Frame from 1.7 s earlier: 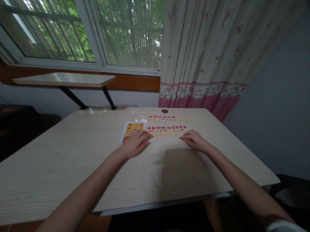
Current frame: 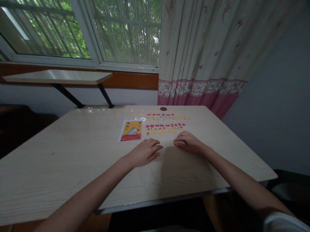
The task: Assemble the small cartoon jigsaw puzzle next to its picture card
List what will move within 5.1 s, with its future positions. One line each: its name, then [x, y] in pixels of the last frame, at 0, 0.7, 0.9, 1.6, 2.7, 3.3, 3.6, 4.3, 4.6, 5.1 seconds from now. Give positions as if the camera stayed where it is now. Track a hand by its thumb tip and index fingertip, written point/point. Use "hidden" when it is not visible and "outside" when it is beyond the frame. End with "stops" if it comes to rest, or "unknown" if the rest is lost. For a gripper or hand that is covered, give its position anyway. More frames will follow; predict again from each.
yellow puzzle piece with red mark: [175, 144] [178, 144] [178, 143] [178, 143] [178, 143] [178, 143] [178, 143] [177, 144] [168, 146] [162, 146]
yellow puzzle piece with dark red mark: [164, 128] [164, 128] [164, 128] [164, 128] [164, 128] [164, 128] [164, 128] [180, 140] [171, 144] [176, 144]
right hand: [176, 144]/[174, 143] [179, 144]/[178, 143] [180, 142]/[178, 141] [179, 144]/[178, 142] [165, 127]/[165, 127] [165, 129]/[164, 128] [166, 130]/[166, 128] [180, 145]/[180, 143] [172, 146]/[169, 145] [176, 145]/[176, 143]

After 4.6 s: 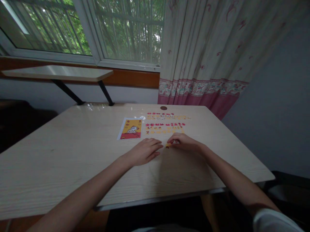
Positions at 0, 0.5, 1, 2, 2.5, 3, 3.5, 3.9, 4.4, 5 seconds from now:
yellow puzzle piece with red mark: [168, 146] [161, 146] [155, 146] [155, 146] [153, 146] [154, 145] [155, 144] stops
yellow puzzle piece with dark red mark: [170, 143] [175, 144] stops
left hand: [159, 154]/[164, 148] [159, 153]/[162, 148] [154, 147]/[156, 146] [152, 146]/[154, 145] [152, 145]/[153, 145] [151, 144]/[153, 144] [154, 145]/[155, 144] [153, 145]/[155, 144] [154, 145]/[156, 143] [119, 129]/[124, 127]
right hand: [172, 146]/[168, 144] [175, 145]/[175, 143] [176, 145]/[177, 145] [178, 147]/[175, 147] [178, 146]/[177, 143] [177, 145]/[176, 144] [176, 145]/[175, 144] [176, 145]/[175, 144] [177, 144]/[176, 143] [198, 129]/[199, 131]

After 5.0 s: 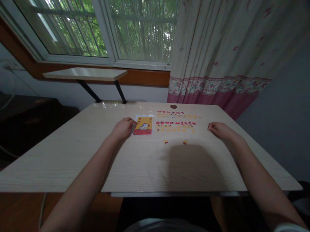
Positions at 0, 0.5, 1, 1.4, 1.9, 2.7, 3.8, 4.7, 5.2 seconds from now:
left hand: [131, 125]/[136, 124] [136, 123]/[137, 120] [136, 124]/[137, 120] [136, 124]/[138, 120] [136, 124]/[138, 120] [135, 124]/[138, 120] [135, 124]/[137, 121] [159, 142]/[163, 141] [163, 142]/[164, 141]
right hand: [209, 128]/[210, 131] [210, 129]/[210, 131] [208, 129]/[207, 127] [208, 129]/[207, 127] [209, 129]/[207, 127] [208, 129]/[207, 127] [209, 129]/[207, 127] [186, 144]/[185, 141] [186, 144]/[185, 142]

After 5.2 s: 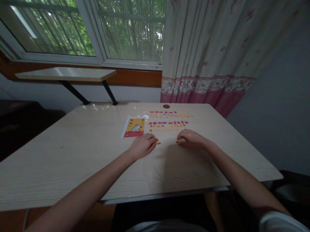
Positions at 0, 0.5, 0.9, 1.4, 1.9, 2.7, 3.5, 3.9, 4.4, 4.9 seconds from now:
left hand: [156, 143]/[157, 142] [156, 143]/[157, 142] [156, 143]/[157, 142] [156, 143]/[156, 142] [151, 137]/[150, 136] [148, 136]/[148, 135] [151, 139]/[152, 139] [152, 141]/[154, 141] stops
right hand: [179, 144]/[178, 142] [179, 144]/[178, 141] [179, 144]/[178, 141] [179, 144]/[178, 141] [180, 143]/[179, 141] [183, 138]/[183, 137] [189, 129]/[185, 125] stops

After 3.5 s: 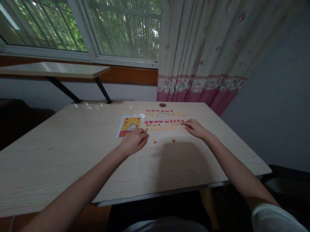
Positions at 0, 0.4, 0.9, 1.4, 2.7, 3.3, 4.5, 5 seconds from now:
red and yellow puzzle piece: [158, 125] [158, 125] [158, 125] [158, 125] [159, 125] [159, 131] [158, 139] [157, 144]
left hand: [147, 138]/[148, 138] [148, 140]/[150, 140] [148, 141]/[150, 141] [148, 142]/[150, 142] [148, 142]/[150, 141] [151, 138]/[153, 140] stops
right hand: [185, 127]/[181, 124] [185, 127]/[182, 124] [185, 127]/[182, 123] [185, 127]/[181, 123] [160, 125]/[160, 125] [160, 131]/[161, 131] [161, 140]/[161, 141] [161, 145]/[160, 146]

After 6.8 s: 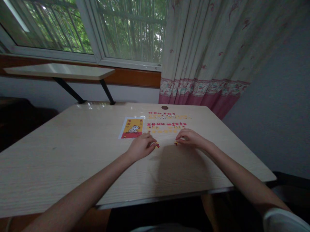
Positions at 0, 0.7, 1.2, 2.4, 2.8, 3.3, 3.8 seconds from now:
right hand: [177, 141]/[177, 141] [176, 143]/[174, 142] [176, 143]/[175, 142] [179, 136]/[177, 133] [176, 129]/[175, 130] [173, 127]/[171, 128] [170, 135]/[166, 132]

